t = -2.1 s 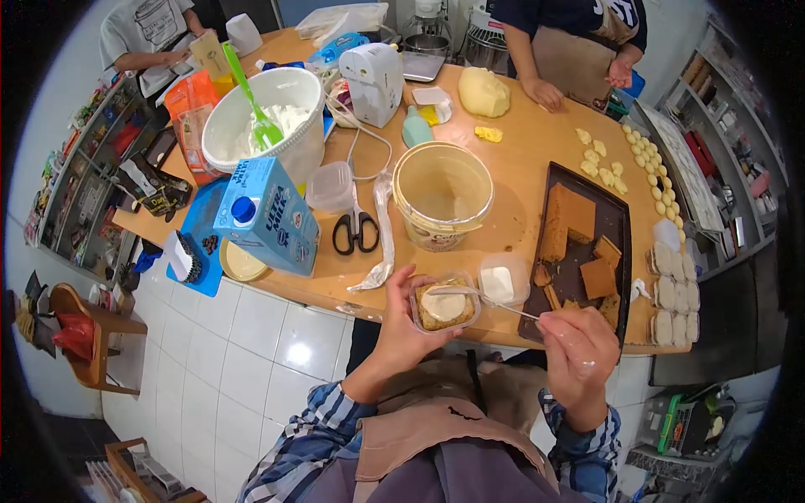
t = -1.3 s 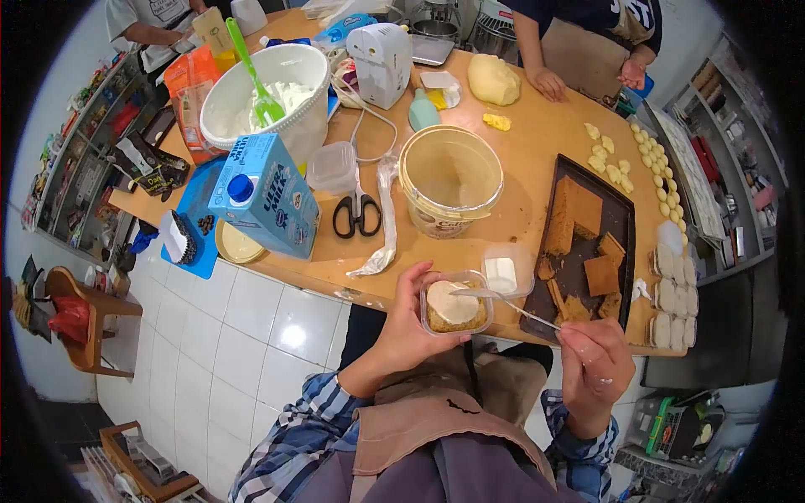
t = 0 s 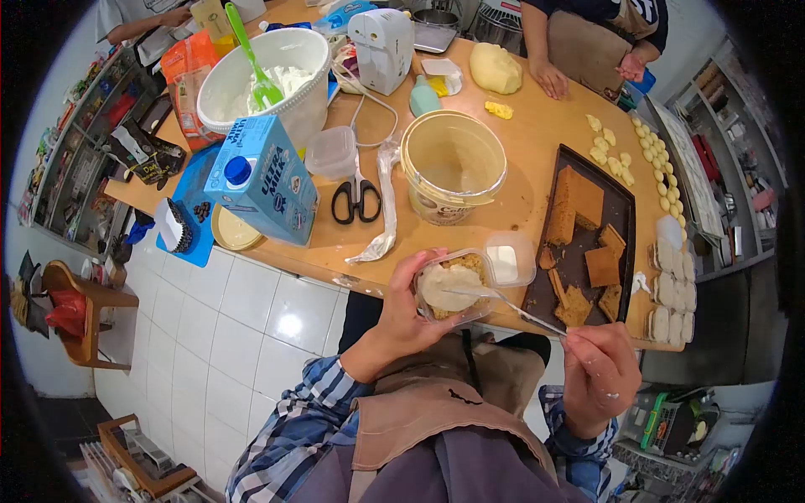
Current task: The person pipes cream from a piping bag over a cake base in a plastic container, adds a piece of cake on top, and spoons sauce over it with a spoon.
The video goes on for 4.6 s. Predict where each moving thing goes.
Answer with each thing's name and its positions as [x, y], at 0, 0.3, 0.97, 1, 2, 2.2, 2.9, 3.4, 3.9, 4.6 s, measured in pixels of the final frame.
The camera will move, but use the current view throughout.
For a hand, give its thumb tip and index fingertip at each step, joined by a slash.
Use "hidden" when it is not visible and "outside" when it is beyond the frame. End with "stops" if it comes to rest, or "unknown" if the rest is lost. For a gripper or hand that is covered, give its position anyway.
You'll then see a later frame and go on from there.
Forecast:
clear plastic container with cake and sauce: [452, 287] [449, 284] [450, 285] [450, 285] [459, 310] [460, 314] [457, 302] [457, 303] [455, 291] [449, 278]
metal spoon: [508, 302] [503, 305] [497, 314] [497, 315] [526, 312] [531, 306] [530, 305] [527, 311] [543, 300] [522, 293]
left hand: [462, 310]/[427, 254] [459, 309]/[424, 250] [468, 313]/[421, 250] [468, 314]/[421, 250] [460, 347]/[454, 264] [458, 352]/[459, 269] [445, 334]/[475, 260] [440, 339]/[476, 263] [439, 332]/[463, 239] [408, 271]/[473, 242]
right hand: [569, 343]/[571, 339] [563, 344]/[564, 339] [555, 353]/[558, 346] [555, 354]/[557, 346] [580, 335]/[602, 332] [594, 325]/[619, 320] [587, 312]/[608, 305] [584, 314]/[606, 307] [597, 315]/[622, 310] [573, 321]/[607, 316]

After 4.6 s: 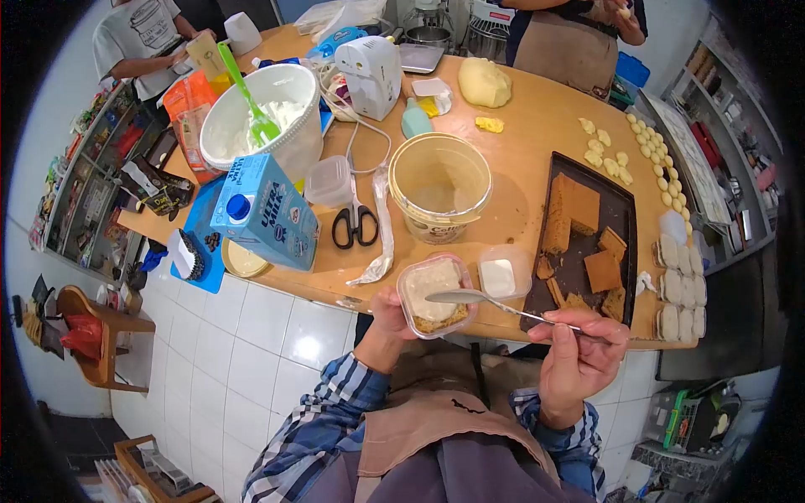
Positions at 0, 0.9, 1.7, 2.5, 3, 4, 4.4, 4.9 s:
clear plastic container with cake and sauce: [436, 296] [429, 288] [418, 270] stops
metal spoon: [503, 306] [505, 298] [452, 186] [487, 177] [497, 153] [475, 230] stops
left hand: [394, 291]/[460, 259] [387, 245]/[452, 251] [382, 244]/[428, 237] stops
right hand: [558, 330]/[590, 323] [553, 312]/[586, 298] [458, 161]/[456, 153] [525, 155]/[533, 150] [545, 134]/[553, 130] [508, 197]/[515, 188] [502, 199]/[509, 191] [506, 202]/[515, 194]

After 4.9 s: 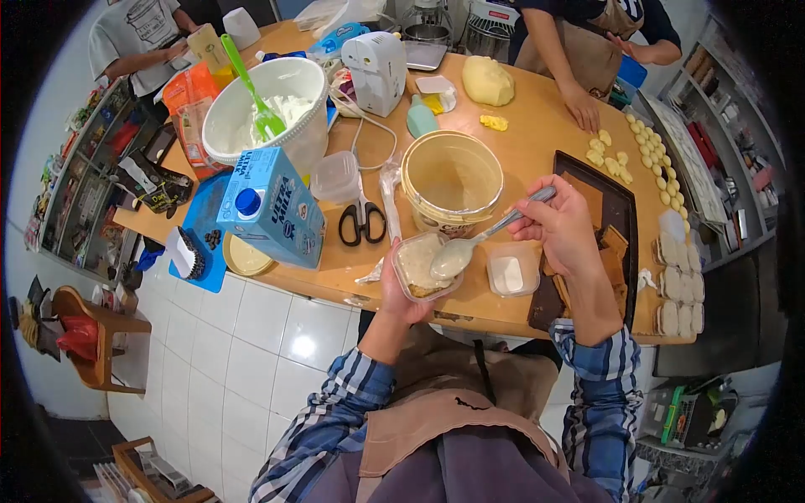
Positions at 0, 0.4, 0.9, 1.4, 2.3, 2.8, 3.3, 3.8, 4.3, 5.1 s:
clear plastic container with cake and sauce: [426, 265] [427, 266] [428, 265] [428, 265] [434, 278] [435, 281] [442, 290] [439, 294] [437, 293] [429, 295]
metal spoon: [491, 231] [495, 235] [492, 236] [498, 231] [525, 243] [536, 252] [537, 253] [543, 266] [545, 270] [530, 283]
left hand: [394, 237]/[438, 230] [392, 240]/[439, 234] [394, 239]/[438, 233] [396, 238]/[439, 232] [395, 257]/[440, 248] [396, 259]/[443, 250] [401, 265]/[447, 258] [401, 266]/[447, 258] [398, 265]/[445, 256] [392, 262]/[444, 251]
right hand: [520, 199]/[528, 192] [526, 204]/[534, 196] [525, 205]/[533, 196] [531, 202]/[539, 194] [560, 227]/[573, 217] [572, 246]/[585, 233] [574, 250]/[587, 237] [574, 268]/[595, 253] [574, 279]/[596, 264] [555, 299]/[577, 287]

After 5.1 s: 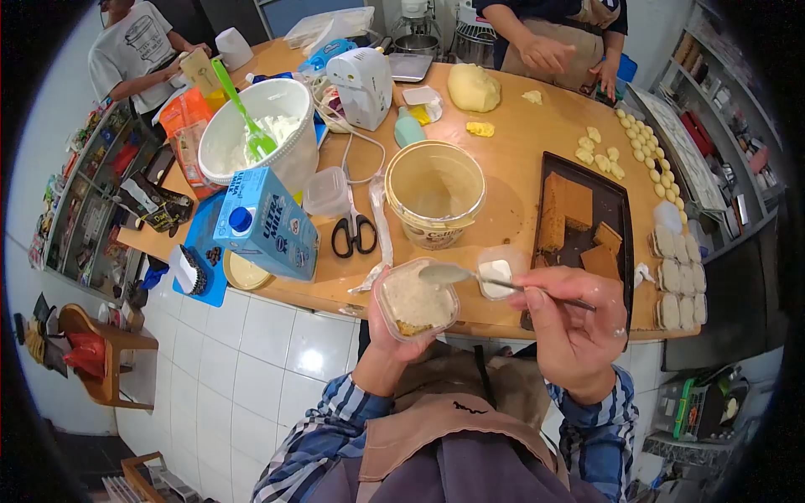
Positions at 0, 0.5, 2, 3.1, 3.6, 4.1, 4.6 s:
clear plastic container with cake and sauce: [416, 301] [413, 298] [443, 284] [440, 278] [445, 278] stops
metal spoon: [501, 283] [473, 311] [494, 305] [486, 322] [513, 297] [535, 260] [507, 263]
left hand: [380, 270]/[429, 258] [377, 256]/[443, 253] [392, 238]/[463, 232] [396, 234]/[464, 231] [405, 238]/[463, 234] [409, 246]/[455, 238] [417, 248]/[463, 242]
right hand: [527, 297]/[547, 284] [508, 341]/[536, 323] [523, 341]/[560, 325] [515, 354]/[541, 355] [552, 327]/[581, 317] [572, 286]/[601, 274] [534, 289]/[556, 288]

